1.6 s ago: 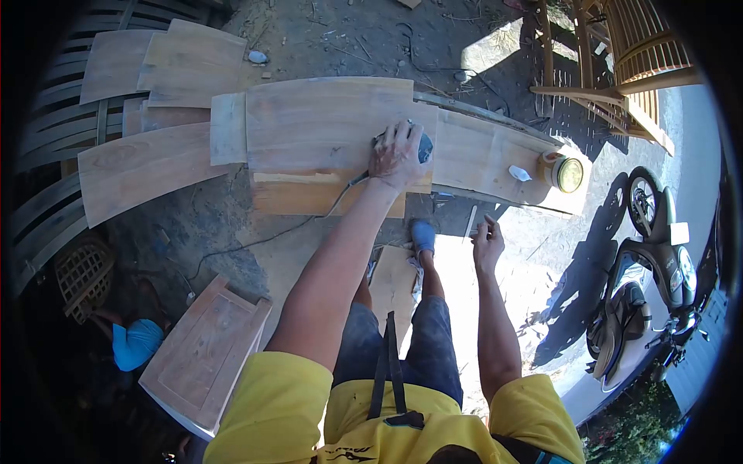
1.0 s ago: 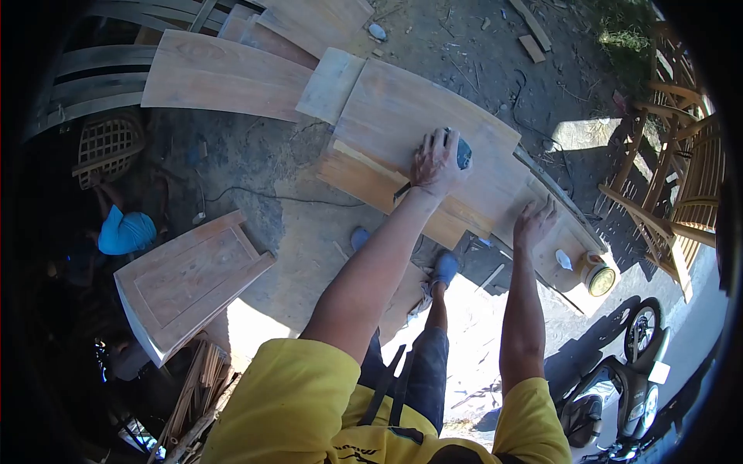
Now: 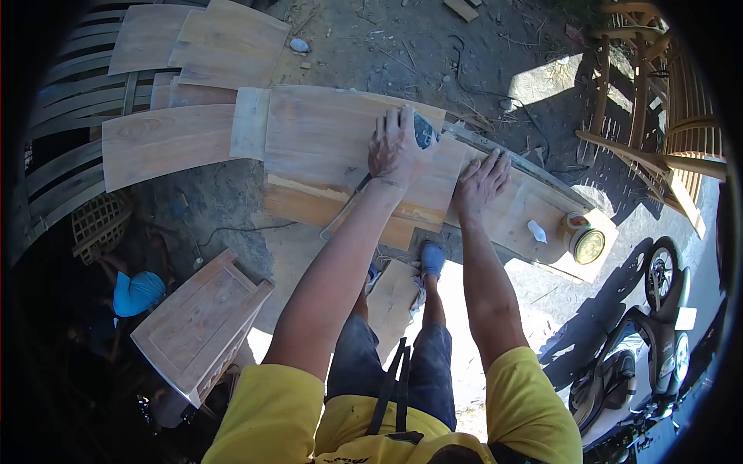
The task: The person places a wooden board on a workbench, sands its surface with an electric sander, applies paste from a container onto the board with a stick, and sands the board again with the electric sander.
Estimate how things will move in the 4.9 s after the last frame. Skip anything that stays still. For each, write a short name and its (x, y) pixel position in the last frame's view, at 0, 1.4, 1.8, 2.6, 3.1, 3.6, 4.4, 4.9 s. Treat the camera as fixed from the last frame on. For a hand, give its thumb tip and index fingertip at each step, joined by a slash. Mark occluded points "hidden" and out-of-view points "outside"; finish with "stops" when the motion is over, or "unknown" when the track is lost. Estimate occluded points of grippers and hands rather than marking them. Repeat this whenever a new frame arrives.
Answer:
teal electric palm sander: (414, 132) (315, 88) (281, 95) (454, 143) (303, 146) (303, 153) (332, 164) (287, 165)
left hand: (429, 138)/(410, 111) (321, 77)/(296, 70) (281, 81)/(259, 77) (472, 150)/(452, 126) (309, 139)/(283, 131) (308, 148)/(285, 138) (344, 162)/(317, 147) (288, 159)/(266, 154)

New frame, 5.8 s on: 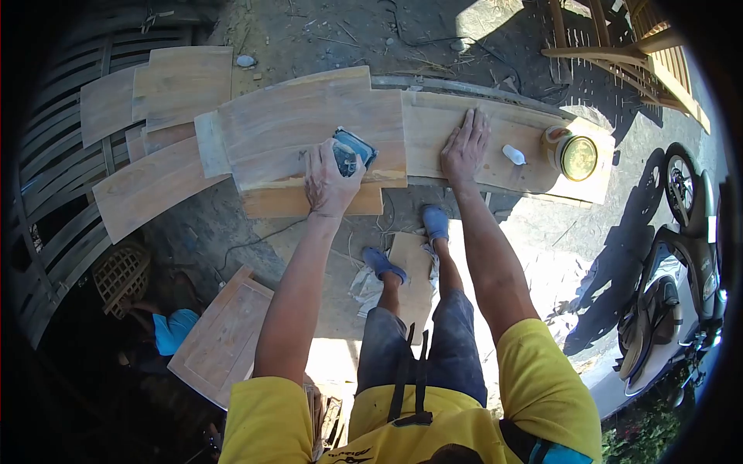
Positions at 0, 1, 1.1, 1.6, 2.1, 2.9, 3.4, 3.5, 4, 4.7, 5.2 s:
teal electric palm sander: (351, 153) (381, 85) (350, 86) (298, 113) (406, 95) (220, 165) (282, 141) (304, 139) (259, 177) (275, 163) (200, 153)
wide wooden board with notched corners: (313, 139) (313, 139) (313, 139) (313, 139) (313, 139) (313, 139) (313, 139) (313, 139) (312, 131) (302, 113) (302, 113)
left hand: (356, 158)/(335, 141) (397, 84)/(364, 66) (367, 81)/(336, 73) (296, 101)/(271, 105) (432, 98)/(399, 78) (215, 155)/(199, 163) (283, 127)/(275, 120) (299, 137)/(294, 123) (261, 197)/(272, 198) (229, 168)/(212, 165) (225, 173)/(212, 166)
right hand: (458, 129)/(472, 110) (455, 128)/(469, 107) (455, 128)/(470, 108) (456, 129)/(471, 108) (452, 128)/(466, 107) (451, 126)/(463, 108) (277, 143)/(310, 119) (294, 130)/(325, 95) (265, 185)/(249, 151) (285, 173)/(267, 140) (200, 156)/(187, 131)

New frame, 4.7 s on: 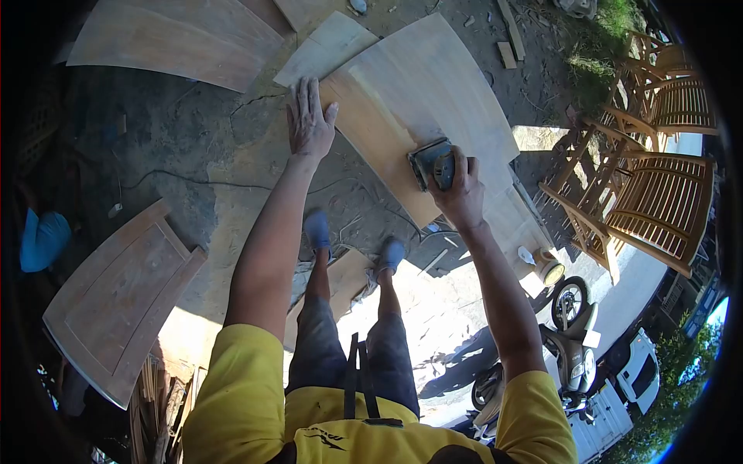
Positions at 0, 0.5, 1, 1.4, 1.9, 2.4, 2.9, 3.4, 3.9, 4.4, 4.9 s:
teal electric palm sander: (434, 165) (356, 63) (466, 199) (408, 105) (476, 223) (463, 210) (431, 129) (492, 203) (398, 60) (398, 127) (352, 76)
left hand: (335, 103)/(312, 78) (323, 102)/(309, 78) (345, 69)/(338, 48) (344, 70)/(338, 50) (343, 69)/(337, 50) (343, 69)/(337, 51) (343, 69)/(338, 50) (342, 69)/(337, 49) (338, 70)/(332, 48) (322, 81)/(300, 60) (341, 328)/(313, 308)
right hand: (432, 179)/(454, 145) (351, 66)/(373, 28) (462, 200)/(498, 192) (389, 114)/(434, 94) (472, 221)/(506, 233) (454, 211)/(490, 217) (412, 143)/(458, 126) (489, 200)/(521, 209) (392, 75)/(422, 42) (399, 140)/(415, 99) (349, 85)/(361, 39)

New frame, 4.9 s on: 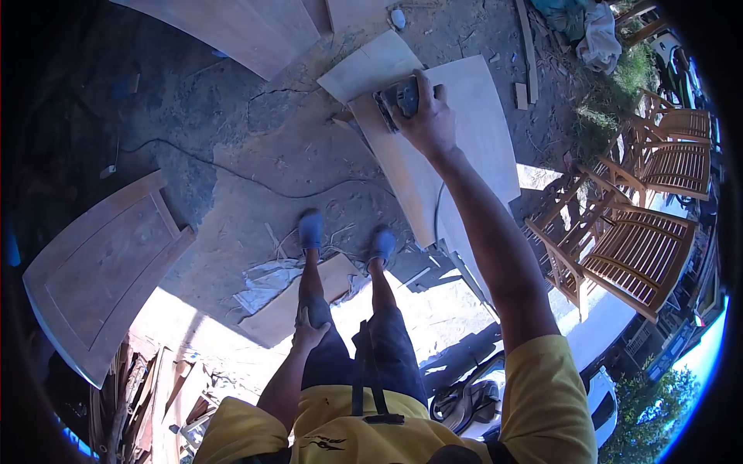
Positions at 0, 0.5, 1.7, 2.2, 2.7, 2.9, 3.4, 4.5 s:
teal electric palm sander: (401, 101) (443, 198) (461, 232) (409, 76) (397, 76) (397, 112) (380, 77) (432, 72)
left hand: (329, 330)/(303, 307) (323, 325)/(293, 300) (318, 322)/(293, 298) (321, 322)/(295, 299) (321, 323)/(295, 301) (321, 322)/(294, 300) (322, 323)/(295, 301) (386, 120)/(374, 92)
right hand: (396, 108)/(418, 69) (440, 210)/(470, 185) (458, 234)/(493, 230) (397, 84)/(428, 51) (394, 83)/(419, 45) (395, 125)/(415, 85) (379, 84)/(402, 43) (421, 87)/(452, 57)

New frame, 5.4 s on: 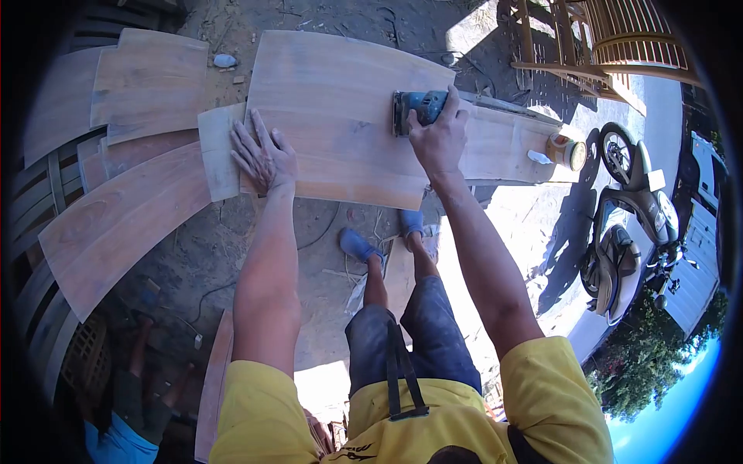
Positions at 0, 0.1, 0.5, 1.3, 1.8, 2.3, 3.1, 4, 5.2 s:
teal electric palm sander: (420, 110) (371, 99) (407, 102) (242, 31) (233, 46) (234, 63) (248, 41) (296, 94) (369, 92)
left hand: (274, 130)/(253, 110) (273, 130)/(250, 111) (274, 130)/(250, 112) (273, 132)/(238, 119) stops
right hand: (413, 112)/(453, 85) (360, 110)/(395, 70) (397, 115)/(438, 80) (241, 42)/outside (240, 50)/(222, 16) (244, 70)/(221, 38) (251, 47)/(240, 9) (306, 106)/(292, 61) (365, 109)/(392, 64)

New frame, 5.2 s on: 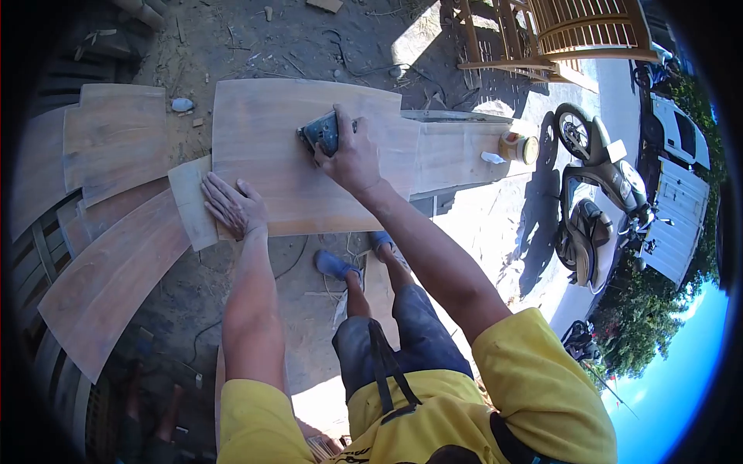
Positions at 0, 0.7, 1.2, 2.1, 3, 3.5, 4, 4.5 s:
teal electric palm sander: (322, 135) (323, 198) (405, 194) (305, 186) (422, 212) (288, 253) (406, 213) (260, 257)
wide wooden board with notched corners: (313, 157) (313, 157) (313, 157) (313, 157) (325, 160) stops
left hand: (239, 180)/(208, 173) (239, 178)/(208, 173) (240, 178)/(209, 174) (239, 179)/(216, 164) (296, 237)/(271, 213) (248, 178)/(249, 151) stops
right hand: (321, 150)/(340, 105) (325, 225)/(333, 180) (399, 200)/(429, 176) (301, 206)/(314, 162) (425, 215)/(453, 193) (286, 260)/(294, 232) (406, 215)/(434, 198) (263, 263)/(261, 236)

